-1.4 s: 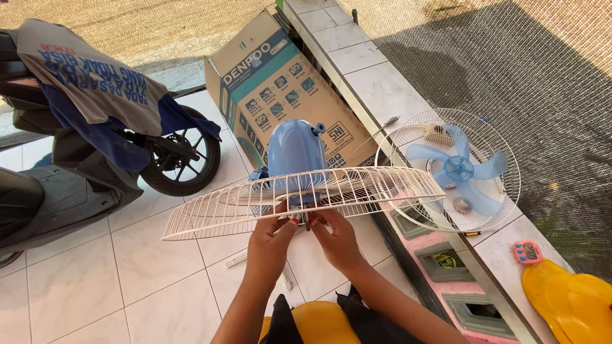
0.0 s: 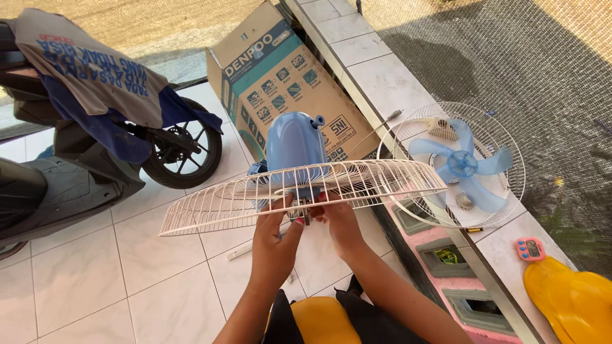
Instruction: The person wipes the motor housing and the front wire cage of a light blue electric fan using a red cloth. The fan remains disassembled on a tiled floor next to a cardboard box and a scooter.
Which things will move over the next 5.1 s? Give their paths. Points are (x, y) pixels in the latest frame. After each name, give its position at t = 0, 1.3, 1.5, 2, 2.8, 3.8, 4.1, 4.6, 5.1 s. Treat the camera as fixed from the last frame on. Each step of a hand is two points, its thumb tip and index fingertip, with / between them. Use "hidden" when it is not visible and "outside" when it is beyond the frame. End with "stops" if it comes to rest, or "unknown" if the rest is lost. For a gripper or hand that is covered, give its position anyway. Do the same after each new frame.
white wire rear fan guard: (302, 195) (278, 206) (284, 207) (290, 198) (302, 192) (294, 213) (293, 220) (291, 196) (277, 193)
blue plastic ring nut: (304, 198) (285, 204) (292, 205) (294, 200) (302, 194) (293, 200) (290, 205) (296, 199) (284, 194)
left hand: (297, 225)/(289, 195) (272, 206)/(284, 211) (285, 207)/(290, 214) (306, 198)/(286, 202) (295, 199)/(294, 198) (278, 204)/(292, 209) (269, 215)/(287, 205) (290, 201)/(289, 216) (261, 196)/(292, 195)
right hand: (323, 196)/(316, 202) (324, 210)/(313, 215) (318, 211)/(311, 212) (307, 201)/(297, 208) (321, 189)/(300, 192) (311, 195)/(301, 198) (310, 195)/(300, 196) (303, 199)/(298, 195) (313, 208)/(306, 208)

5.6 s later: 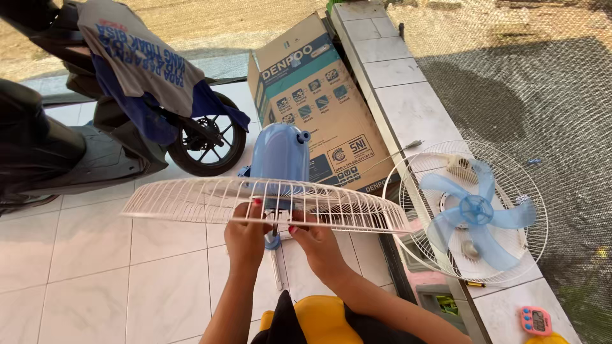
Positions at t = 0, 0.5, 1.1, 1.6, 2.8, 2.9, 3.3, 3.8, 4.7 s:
left hand: (258, 206)/(263, 208) (258, 213)/(267, 215) (271, 211)/(261, 210) (252, 211)/(274, 219) (266, 208)/(262, 207) (262, 210)/(260, 209) (261, 214)/(266, 211) (261, 208)/(264, 212) (261, 212)/(262, 222)
right hand: (294, 231)/(287, 219) (288, 233)/(286, 218) (289, 235)/(285, 219) (284, 245)/(283, 212) (293, 221)/(281, 221) (293, 220)/(282, 217) (286, 231)/(280, 225) (284, 237)/(283, 217) (290, 247)/(289, 219)

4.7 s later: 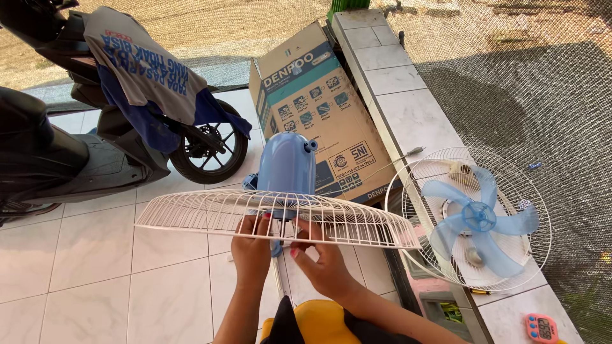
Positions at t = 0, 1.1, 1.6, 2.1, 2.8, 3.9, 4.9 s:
blue plastic ring nut: (284, 215) (281, 216) (281, 213) (277, 212) (277, 216) (281, 216) (281, 234)
left hand: (266, 218)/(267, 229) (262, 216)/(272, 224) (285, 235)/(284, 229) (279, 216)/(261, 210) (270, 223)/(269, 220) (267, 234)/(265, 219) (269, 237)/(265, 224)
right hand: (296, 254)/(295, 225) (304, 241)/(304, 223) (290, 255)/(296, 217) (283, 254)/(285, 212) (292, 249)/(294, 215) (295, 244)/(294, 218) (280, 253)/(276, 236)

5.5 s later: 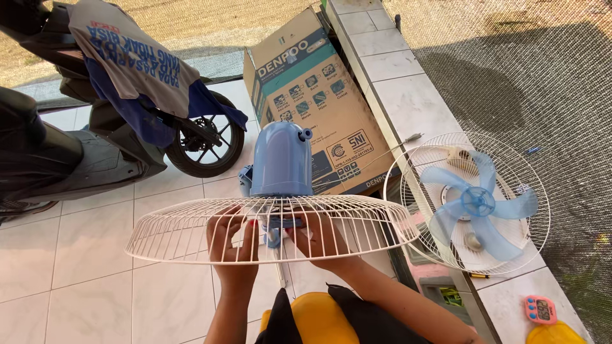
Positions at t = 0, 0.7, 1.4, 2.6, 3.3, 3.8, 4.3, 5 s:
white wire rear fan guard: (274, 226) (274, 226) (267, 221) (223, 224) (223, 224) (223, 224) (266, 219) (279, 227)
blue plastic ring nut: (284, 224) (288, 232) (281, 241) (416, 277) (445, 247) (450, 242) stops
left hand: (252, 221)/(244, 215) (246, 219)/(232, 211) (256, 221)/(270, 220) (355, 267)/(353, 267) (395, 259)/(391, 260) (346, 263)/(345, 263) (261, 277)/(266, 276) (225, 277)/(237, 270)
right hand: (290, 229)/(290, 211) (295, 236)/(294, 219) (288, 249)/(286, 234) (419, 284)/(416, 283) (455, 263)/(462, 255) (428, 275)/(444, 209) (388, 210)/(384, 199) (414, 228)/(402, 227)

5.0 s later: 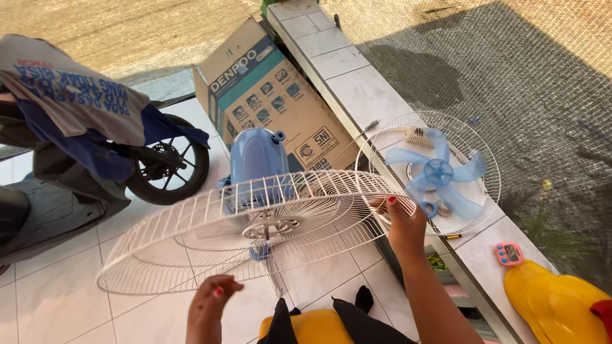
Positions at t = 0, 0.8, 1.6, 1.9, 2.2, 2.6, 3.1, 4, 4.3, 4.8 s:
white wire rear fan guard: (266, 227) (278, 292) (433, 203) (431, 189) (425, 180) (421, 185) (427, 181) (442, 170) stops
left hand: (220, 286)/(231, 277) (279, 292)/(283, 287) (406, 253)/(399, 244) (366, 230)/(359, 226) (361, 218)/(344, 216) (373, 208)/(362, 211) (379, 207)/(363, 208) (376, 241)/(352, 234) (340, 272)/(324, 272) (243, 252)/(236, 244)
right hand: (392, 198)/(381, 199) (355, 250)/(360, 243) (519, 265)/(503, 262) (489, 248)/(478, 249) (473, 234)/(462, 234) (471, 234)/(459, 235) (463, 237)/(464, 241) (477, 252)/(476, 243) (448, 250)/(442, 244) (369, 225)/(360, 222)

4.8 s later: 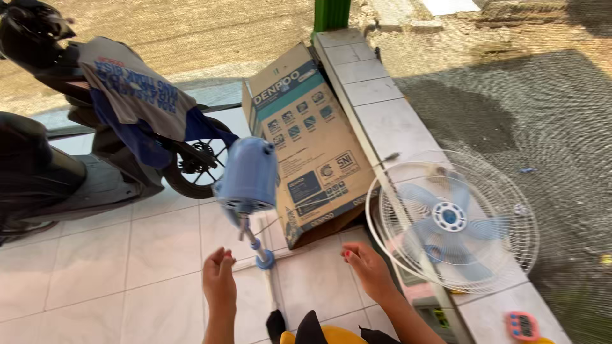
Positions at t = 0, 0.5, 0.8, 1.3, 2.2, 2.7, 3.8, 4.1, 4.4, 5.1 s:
light blue fan motor housing on stand: (249, 175) (253, 178) (246, 171) (234, 165) (236, 157) (223, 149) (171, 128) (181, 140) (186, 134) (181, 119)
left hand: (227, 254)/(223, 245) (244, 212)/(220, 190) (244, 204)/(231, 190) (241, 195)/(229, 184) (207, 205)/(190, 195) (226, 178)/(211, 159) (190, 170)/(174, 154) (197, 159)/(171, 133) (209, 144)/(206, 129) (209, 140)/(209, 129)
right hand: (349, 253)/(344, 248) (277, 194)/(285, 174) (259, 190)/(277, 166) (261, 183)/(260, 151) (275, 175)/(268, 160) (265, 179)/(262, 156) (218, 143)/(222, 134) (223, 143)/(224, 138) (235, 143)/(236, 138) (216, 133)/(221, 122)

